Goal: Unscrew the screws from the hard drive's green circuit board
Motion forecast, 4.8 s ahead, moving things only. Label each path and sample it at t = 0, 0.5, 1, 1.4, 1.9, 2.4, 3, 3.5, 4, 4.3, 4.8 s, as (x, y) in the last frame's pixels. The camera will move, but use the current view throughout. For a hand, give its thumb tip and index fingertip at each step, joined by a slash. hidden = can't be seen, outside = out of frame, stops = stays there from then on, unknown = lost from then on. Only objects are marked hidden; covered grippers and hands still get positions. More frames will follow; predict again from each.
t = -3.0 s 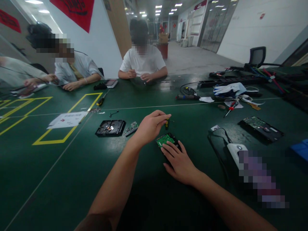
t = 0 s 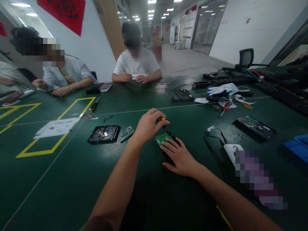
left hand: (168, 121)/(166, 118) (162, 118)/(169, 115) (164, 118)/(170, 113) (166, 119)/(171, 115) (163, 118)/(170, 114) (161, 119)/(169, 116) (161, 118)/(168, 116) (162, 119)/(170, 116) (162, 119)/(170, 116) (167, 120)/(169, 118) (165, 119)/(169, 114)

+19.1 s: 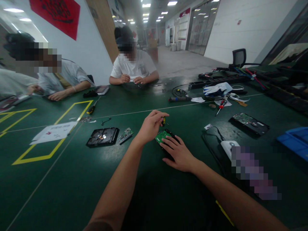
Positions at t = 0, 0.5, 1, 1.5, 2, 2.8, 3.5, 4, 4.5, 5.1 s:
left hand: (161, 118)/(169, 116) (165, 119)/(166, 115) (165, 119)/(167, 114) (163, 117)/(166, 113) (164, 117)/(167, 112) (163, 118)/(167, 114) (166, 119)/(165, 116) (163, 118)/(167, 114) (165, 119)/(163, 116) (165, 120)/(164, 116)

